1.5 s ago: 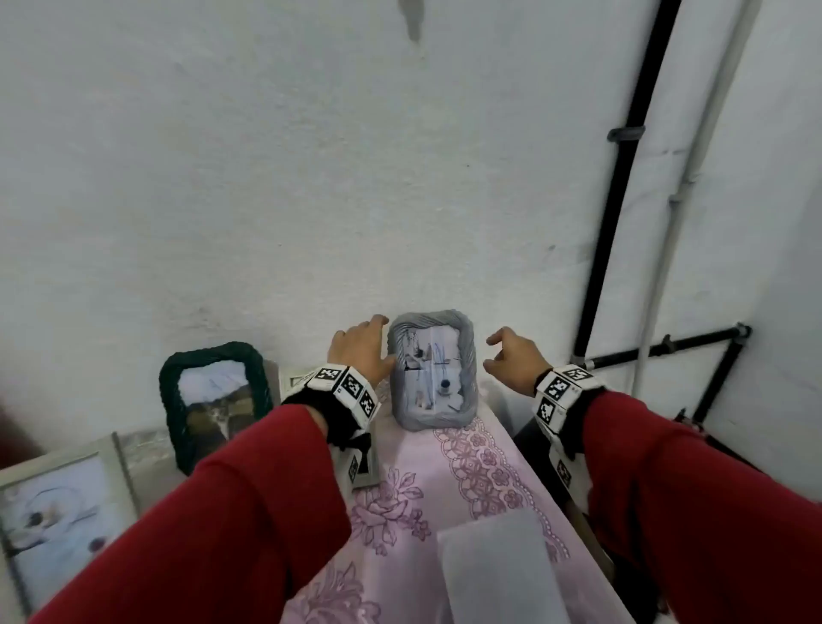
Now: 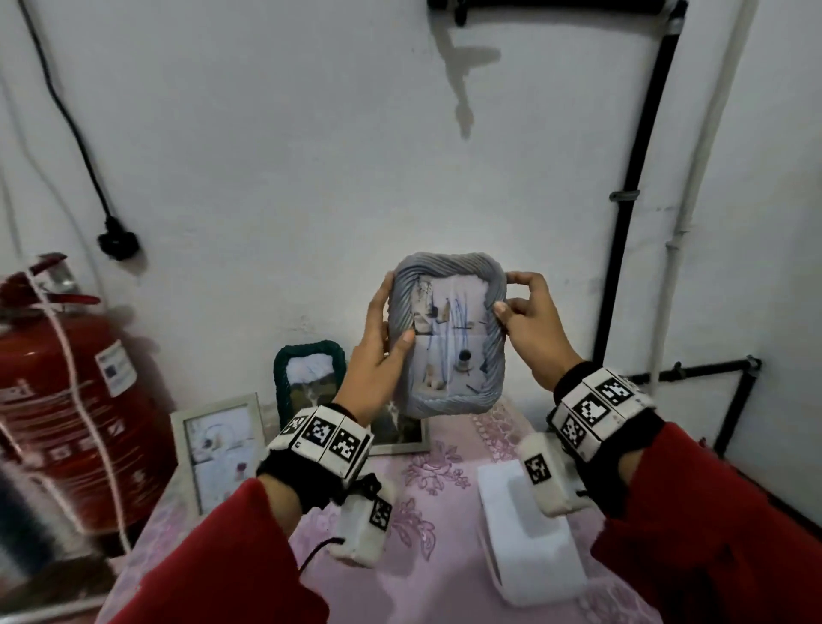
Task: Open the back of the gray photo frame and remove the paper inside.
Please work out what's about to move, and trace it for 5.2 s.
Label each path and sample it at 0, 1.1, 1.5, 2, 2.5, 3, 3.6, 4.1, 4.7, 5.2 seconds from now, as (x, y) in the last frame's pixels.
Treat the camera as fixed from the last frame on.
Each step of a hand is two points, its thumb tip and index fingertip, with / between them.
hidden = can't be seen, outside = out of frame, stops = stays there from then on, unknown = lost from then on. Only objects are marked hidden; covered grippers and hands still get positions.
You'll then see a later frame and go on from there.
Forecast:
gray photo frame: (448, 333) (388, 541) (377, 519) (377, 502) (378, 545) (387, 575) (384, 594) stops
brown backing board: hidden hidden hidden hidden (378, 544) (386, 574) (383, 596) stops
rounded photo paper with white back: (448, 335) (388, 535) (378, 499) hidden hidden hidden hidden hidden hidden hidden
left hand: (416, 325)/(396, 272) (355, 533)/(318, 485) (424, 546)/(407, 493) (386, 522)/(373, 477) (321, 551)/(317, 514) (349, 603)/(338, 581) outside/(340, 586) outside/(324, 590) outside/(325, 590) outside/(325, 584)
right hand: (499, 301)/(501, 279) (428, 499)/(433, 466) (426, 488)/(423, 465) (410, 502)/(395, 480) (420, 537)/(424, 502) (437, 577)/(428, 536) outside/(422, 576) outside/(429, 559) outside/(436, 556) outside/(437, 560)

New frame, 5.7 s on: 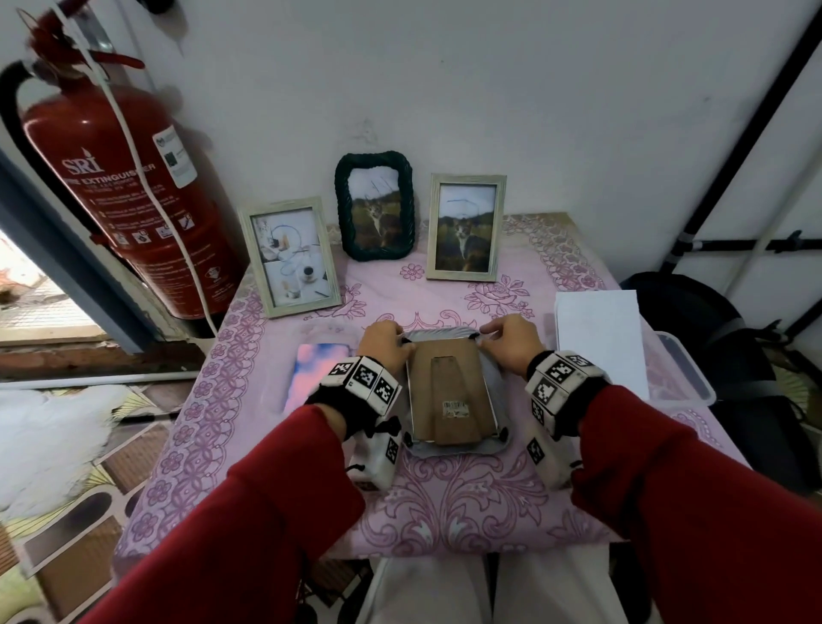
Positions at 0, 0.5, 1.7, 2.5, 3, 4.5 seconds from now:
brown backing board: (450, 391) (450, 390) (451, 389) (451, 394) (454, 392) (383, 391)
left hand: (411, 341)/(400, 333) (411, 334)/(402, 335) (400, 348)/(400, 334) (447, 397)/(422, 386) (444, 390)/(431, 373) (353, 391)/(344, 363)
right hand: (479, 338)/(483, 331) (468, 333)/(479, 335) (480, 341)/(482, 331) (493, 403)/(487, 365) (494, 404)/(488, 368) (488, 401)/(482, 376)

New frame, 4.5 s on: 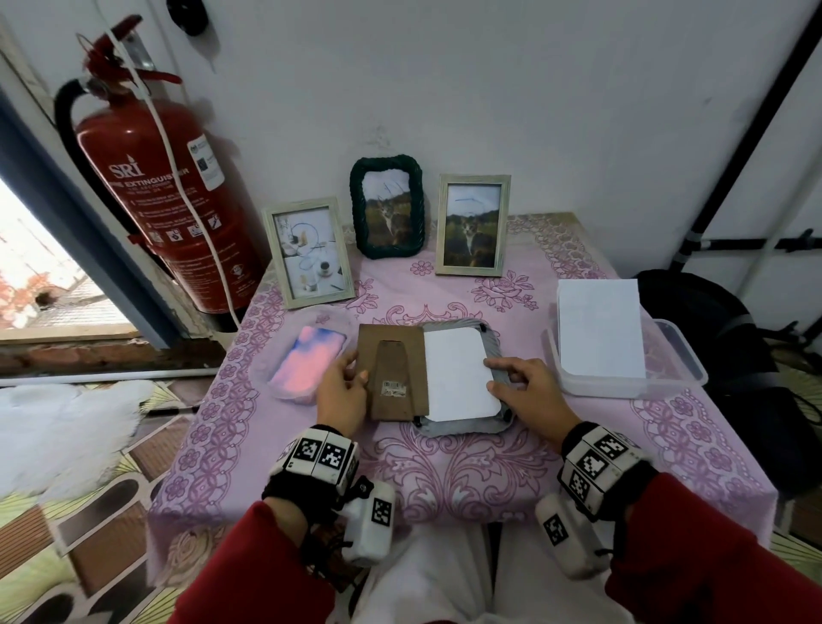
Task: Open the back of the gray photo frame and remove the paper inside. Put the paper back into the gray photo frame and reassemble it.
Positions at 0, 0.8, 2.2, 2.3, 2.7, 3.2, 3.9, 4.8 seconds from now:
brown backing board: (392, 372) (365, 385) (360, 380) stops
rounded photo paper with white back: (460, 373) (460, 373) (460, 373) (455, 372) (456, 370) (453, 364) (502, 352) (561, 371)
clear plastic container: (629, 360) (629, 360) (629, 360) (629, 360) (629, 360) (629, 360) (630, 357) (656, 346)
left hand: (364, 373)/(357, 348) (335, 391)/(330, 363) (415, 375)/(404, 362) (426, 377)/(413, 367) (428, 370)/(415, 365) (421, 365)/(413, 356) (469, 353)/(463, 343) (540, 382)/(529, 365)
right hand: (491, 384)/(486, 362) (491, 384)/(485, 362) (491, 383)/(485, 362) (491, 383)/(485, 362) (490, 383)/(484, 362) (487, 383)/(482, 364) (604, 380)/(589, 371) (628, 380)/(616, 374)

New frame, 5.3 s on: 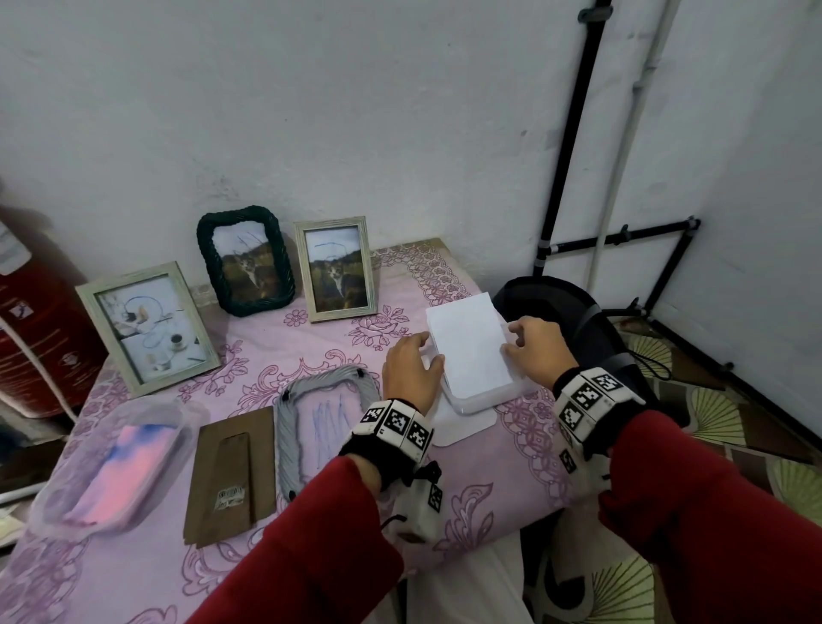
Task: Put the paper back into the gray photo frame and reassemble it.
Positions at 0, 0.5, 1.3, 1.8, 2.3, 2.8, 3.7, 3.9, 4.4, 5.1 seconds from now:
brown backing board: (231, 475) (231, 475) (231, 475) (231, 475) (231, 475) (231, 475) (231, 472) (231, 473) (234, 474) (229, 451)
rounded glossy photo paper with beige picture: (470, 342) (473, 340) (425, 306) (341, 363) (333, 416) (335, 432) stops
left hand: (440, 354)/(427, 334) (445, 355)/(437, 335) (396, 316)/(385, 297) (317, 377)/(298, 341) (301, 427)/(290, 397) (310, 450)/(291, 420) (245, 463)/(214, 457) (249, 466)/(213, 458) (258, 468)/(215, 461) (197, 429)/(191, 409)
right hand: (506, 347)/(512, 332) (502, 345)/(511, 330) (458, 301)/(470, 279) (378, 373)/(375, 326) (359, 417)/(357, 376) (362, 438)/(355, 398) (361, 432)/(359, 401) (360, 431)/(358, 399) (360, 437)/(363, 393) (365, 426)/(362, 398)

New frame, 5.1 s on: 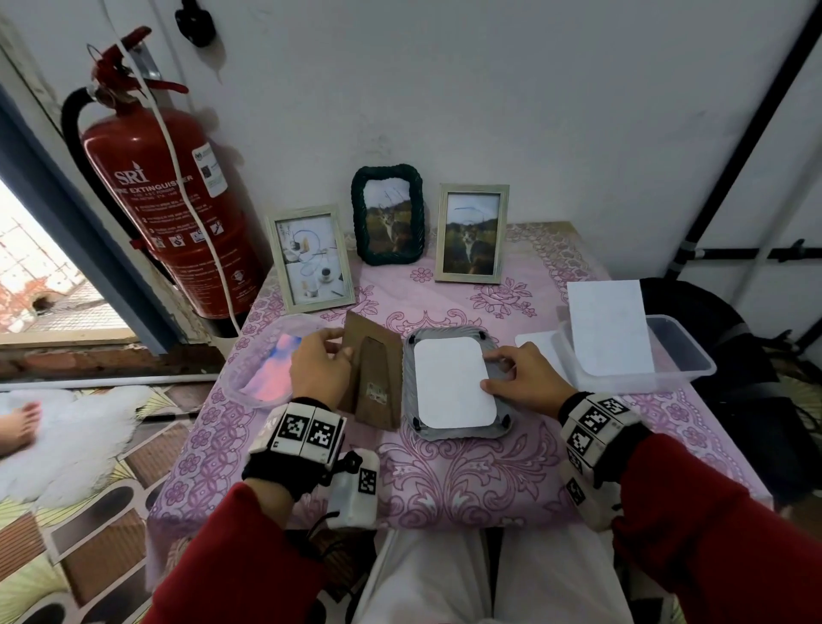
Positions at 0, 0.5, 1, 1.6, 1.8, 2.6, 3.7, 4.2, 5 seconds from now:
brown backing board: (372, 371) (439, 367) (453, 375) stops
rounded glossy photo paper with beige picture: (455, 382) (481, 387) hidden hidden hidden hidden hidden hidden hidden
left hand: (346, 347)/(341, 330) (406, 350)/(399, 334) (421, 362)/(411, 348) (430, 372)/(414, 355) (430, 373)/(412, 358) (433, 363)/(411, 349) (427, 368)/(407, 343) stops
right hand: (484, 382)/(483, 357) (487, 381)/(485, 359) (481, 378)/(486, 360) (481, 382)/(487, 357) (480, 383)/(486, 357) (478, 358)/(493, 340) (477, 361)/(483, 338) (478, 360)/(482, 339) (477, 359)/(472, 333)

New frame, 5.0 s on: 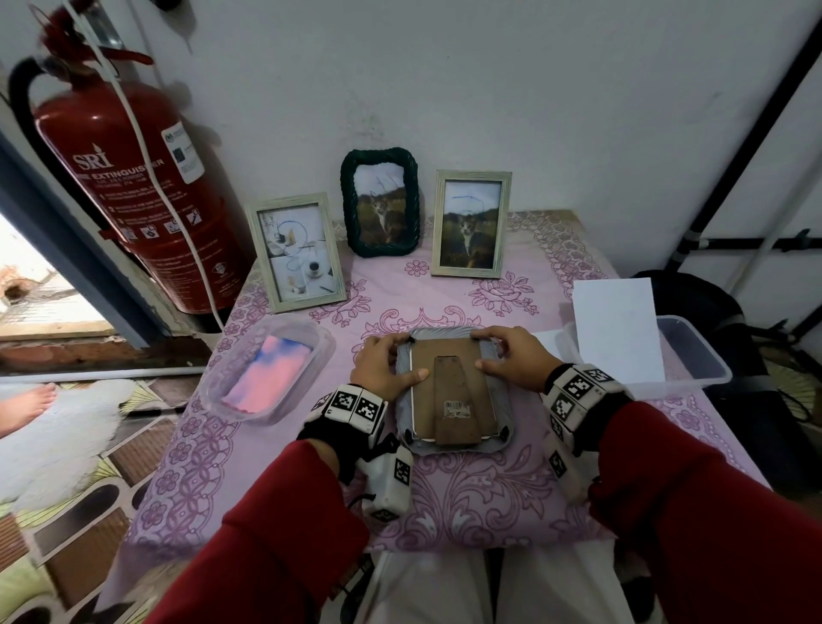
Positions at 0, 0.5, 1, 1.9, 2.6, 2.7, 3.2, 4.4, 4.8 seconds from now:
gray photo frame: (453, 390) (453, 390) (449, 392) (450, 392) (449, 394) (449, 394) (450, 387) (441, 338) (428, 372)
rounded glossy photo paper with beige picture: hidden hidden hidden hidden hidden hidden hidden (441, 333) (428, 369)
left hand: (423, 374)/(405, 338) (412, 404)/(396, 396) (417, 433)/(401, 423) (417, 434)/(413, 423) (409, 428)/(408, 427) (392, 414)/(392, 407) (405, 412)/(399, 404) (403, 355)/(378, 317) (398, 382)/(376, 342)
right hand: (477, 362)/(472, 333) (496, 401)/(507, 399) (494, 432)/(501, 428) (497, 439)/(495, 427) (501, 433)/(492, 419) (502, 413)/(487, 407) (467, 410)/(456, 394) (497, 319)/(490, 313) (462, 386)/(478, 347)

